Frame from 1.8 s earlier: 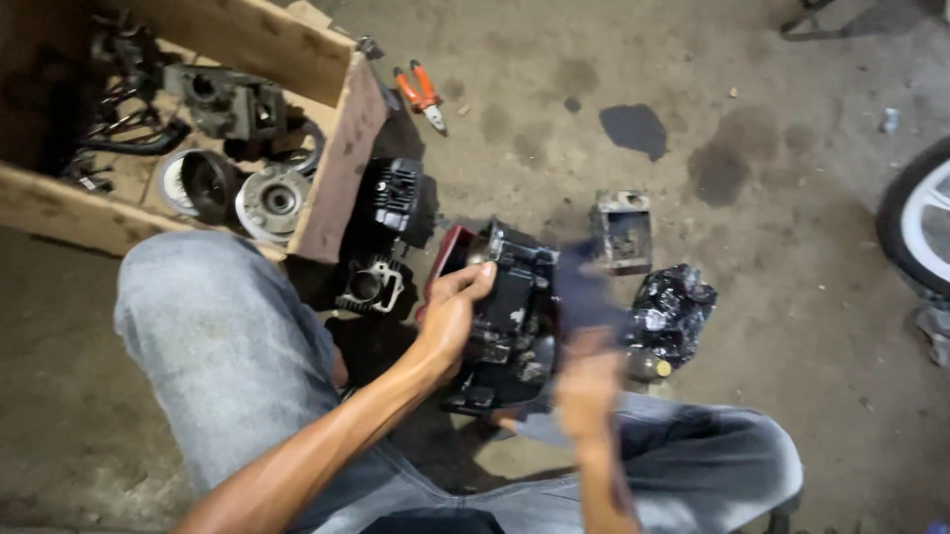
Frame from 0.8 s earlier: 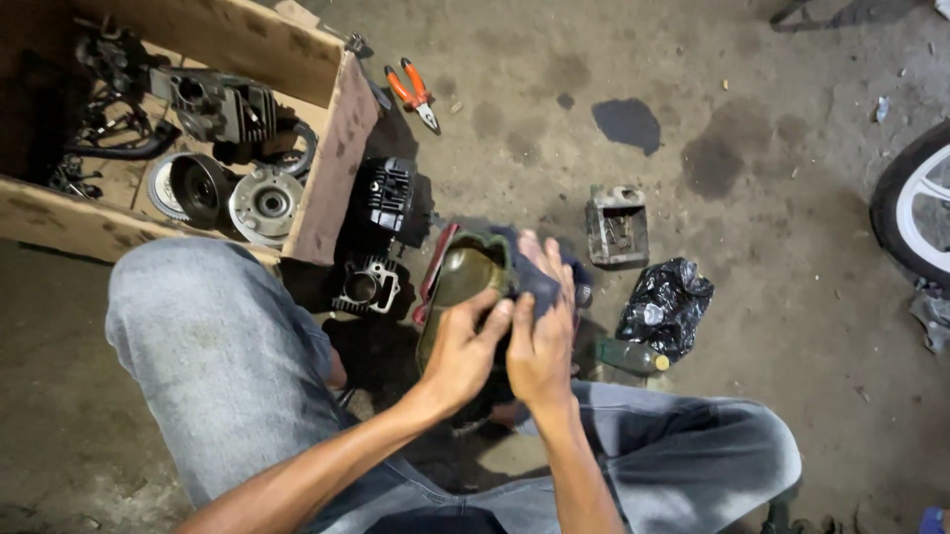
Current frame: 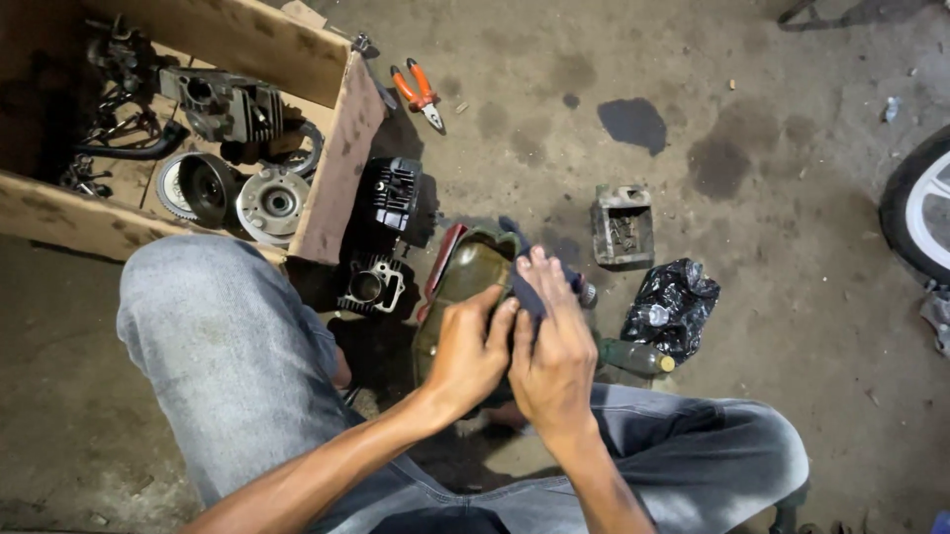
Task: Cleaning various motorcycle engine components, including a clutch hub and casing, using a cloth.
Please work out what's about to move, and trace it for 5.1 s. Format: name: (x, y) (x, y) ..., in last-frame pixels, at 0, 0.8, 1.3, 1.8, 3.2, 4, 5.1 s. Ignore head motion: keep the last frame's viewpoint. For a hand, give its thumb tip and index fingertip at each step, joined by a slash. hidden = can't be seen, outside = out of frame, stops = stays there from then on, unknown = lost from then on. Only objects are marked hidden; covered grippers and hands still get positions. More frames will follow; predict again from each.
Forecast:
dark metal engine casing: (475, 309) (463, 296) (456, 279) (459, 271) (490, 285) (478, 307) (496, 298)
dark blue cloth: (534, 279) (535, 275) (534, 268) (526, 255) (529, 250) (533, 277) (541, 328)
left hand: (518, 303)/(519, 294) (510, 296)/(514, 307) (509, 315)/(512, 312) (507, 317)/(521, 306) (511, 309)/(523, 308) (489, 276)/(490, 280) (523, 289)/(532, 308)
right hand: (520, 308)/(520, 260) (546, 312)/(533, 275) (526, 299)/(537, 270) (528, 277)/(532, 255) (540, 274)/(546, 230) (498, 360)/(496, 314) (586, 321)/(557, 294)

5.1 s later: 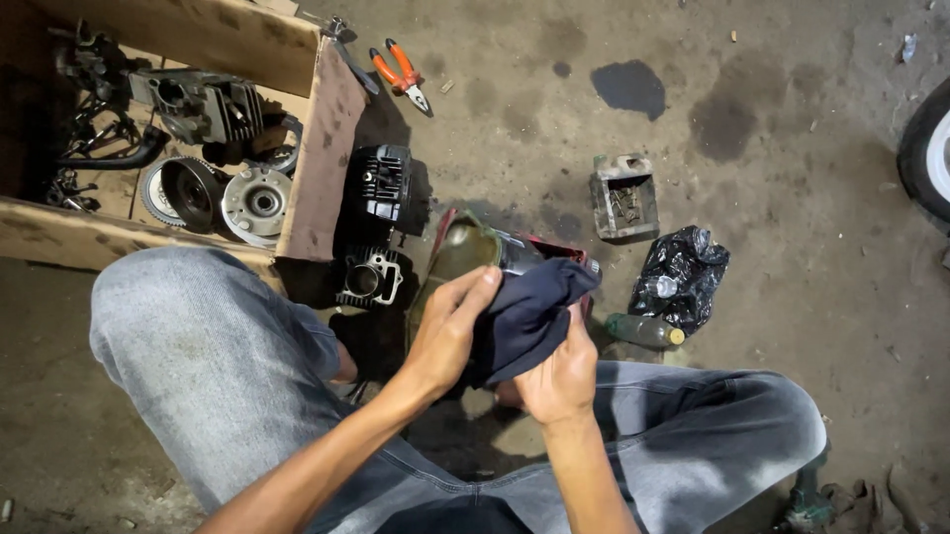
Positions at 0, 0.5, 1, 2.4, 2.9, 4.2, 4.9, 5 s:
dark metal engine casing: (475, 289) (489, 284) (498, 281) (500, 274) (513, 272) (523, 319) (511, 293) (506, 289)
dark blue cloth: (531, 314) (558, 310) (544, 299) (567, 280) (556, 313) (563, 305) (573, 300) (524, 321)
left hand: (501, 278)/(515, 296) (519, 328)/(509, 311) (512, 333)/(512, 310) (516, 321)/(510, 312) (511, 330)/(504, 320) (510, 288)/(522, 296) (445, 250)/(497, 274) (442, 253)/(500, 255)
right hand: (578, 303)/(545, 278) (607, 309)/(576, 288) (523, 359)/(531, 308) (546, 328)/(556, 279) (551, 360)/(567, 294) (566, 296)/(571, 282) (563, 314)/(593, 289) (516, 355)/(537, 332)

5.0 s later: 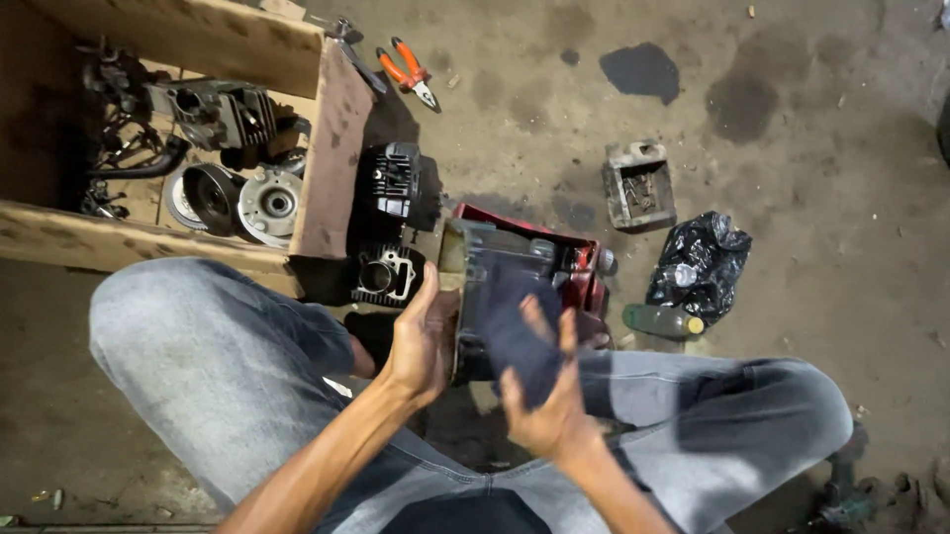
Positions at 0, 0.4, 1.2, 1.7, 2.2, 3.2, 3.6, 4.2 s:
dark metal engine casing: (497, 300) (483, 294) (483, 305) (481, 305) (482, 305) (479, 306) (471, 305) (459, 296)
dark blue cloth: (521, 329) (496, 323) (493, 334) (500, 370) (502, 380) (479, 354) (514, 317) (488, 310)
left hand: (431, 267)/(491, 265) (420, 273)/(486, 273) (422, 263)/(491, 278) (425, 271)/(493, 278) (434, 282)/(482, 271) (440, 300)/(472, 285) (468, 313)/(475, 291) (481, 349)/(489, 314)
right hand: (514, 365)/(535, 340) (475, 354)/(493, 322) (512, 360)/(479, 320) (498, 406)/(477, 363) (497, 387)/(493, 359) (480, 401)/(453, 336) (538, 337)/(512, 272) (491, 328)/(462, 294)

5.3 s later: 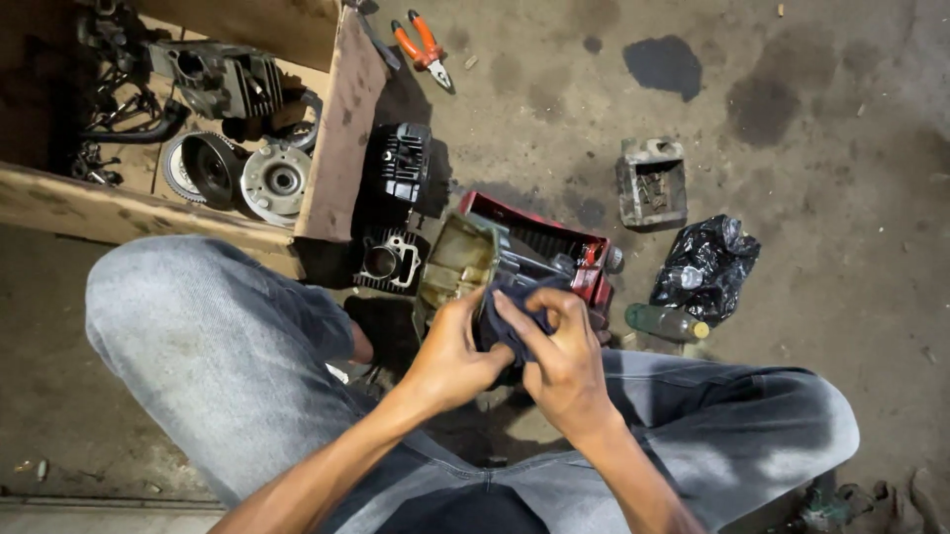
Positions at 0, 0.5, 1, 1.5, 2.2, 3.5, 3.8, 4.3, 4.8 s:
dark metal engine casing: (490, 289) (501, 285) (506, 290) (507, 289) (505, 286) (514, 292) (508, 290) (510, 289) (537, 287)
dark blue cloth: (520, 314) (523, 319) (540, 321) (540, 320) (533, 327) (544, 324) (543, 322) (535, 319) (579, 352)
left hand: (513, 339)/(520, 315) (514, 345)/(526, 320) (522, 348)/(531, 317) (520, 351)/(533, 322) (522, 347)/(531, 329) (528, 354)/(536, 326) (524, 349)/(533, 325) (519, 349)/(530, 321) (512, 357)/(544, 297)
right hand: (534, 327)/(492, 293) (544, 329)/(501, 298) (559, 331)/(516, 298) (557, 333)/(511, 299) (545, 335)/(509, 304) (558, 339)/(513, 309) (559, 338)/(510, 301) (558, 346)/(513, 306) (581, 355)/(570, 314)

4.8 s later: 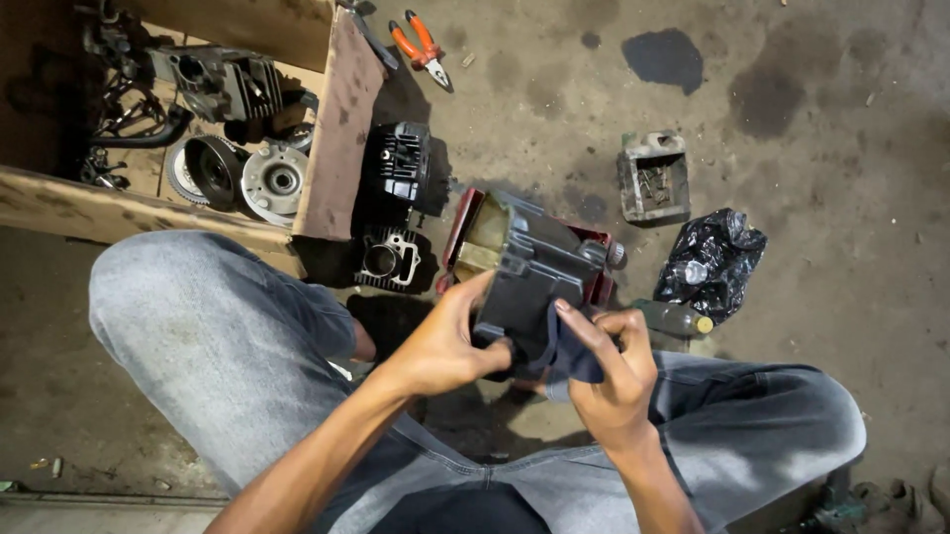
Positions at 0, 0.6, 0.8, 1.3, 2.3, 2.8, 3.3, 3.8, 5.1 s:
dark metal engine casing: (527, 282) (512, 277) (507, 278) (501, 273) (490, 277) (500, 278) (499, 279) (510, 292) (511, 285)
dark blue cloth: (572, 346) (531, 337) (567, 340) (537, 318) (514, 328) (522, 327) (548, 318) (536, 325) (512, 371)
left hand: (504, 352)/(535, 291) (509, 359)/(532, 320) (509, 357)/(530, 327) (512, 354)/(523, 332) (514, 350)/(518, 320) (513, 352)/(521, 327) (513, 355)/(524, 330) (463, 298)/(518, 266) (458, 297)/(504, 279)
right hand: (574, 349)/(560, 308) (553, 330)/(515, 303) (572, 328)/(549, 300) (537, 301)/(518, 280) (523, 340)/(503, 291) (528, 341)/(509, 295) (567, 312)/(547, 279) (513, 350)/(529, 289) (516, 372)/(505, 335)

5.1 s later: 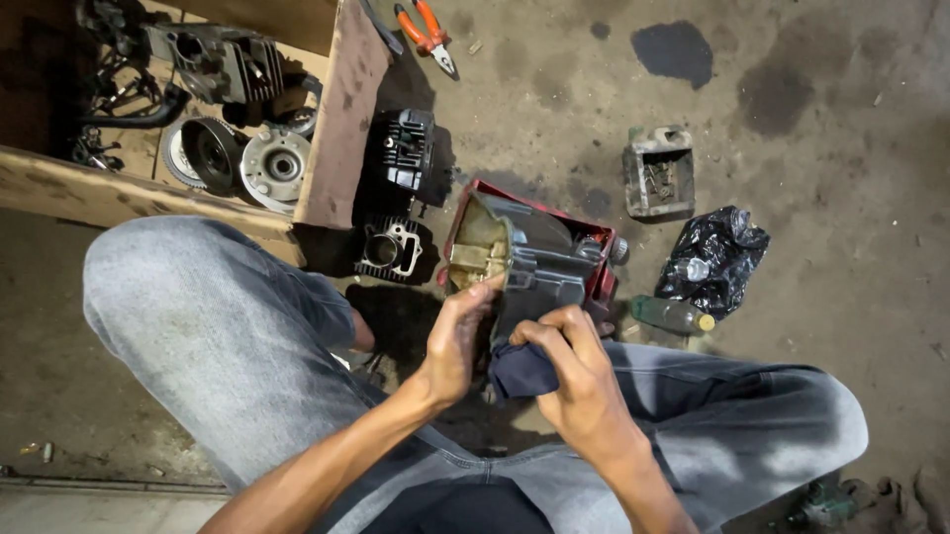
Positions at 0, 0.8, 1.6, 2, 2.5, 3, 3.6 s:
dark blue cloth: (522, 369) (520, 371) (533, 356) (524, 342) (535, 335) (523, 360) (554, 311)
left hand: (468, 293)/(515, 275) (468, 297)/(510, 280) (477, 298)/(530, 264) (466, 296)/(495, 276) (497, 292)/(512, 290) (495, 281)/(506, 275) (506, 272)/(510, 265)
right hand: (526, 370)/(517, 332) (552, 375)/(518, 332) (527, 371)/(527, 333) (528, 358)/(516, 322) (540, 340)/(530, 315) (552, 352)/(503, 336) (576, 337)/(535, 295)

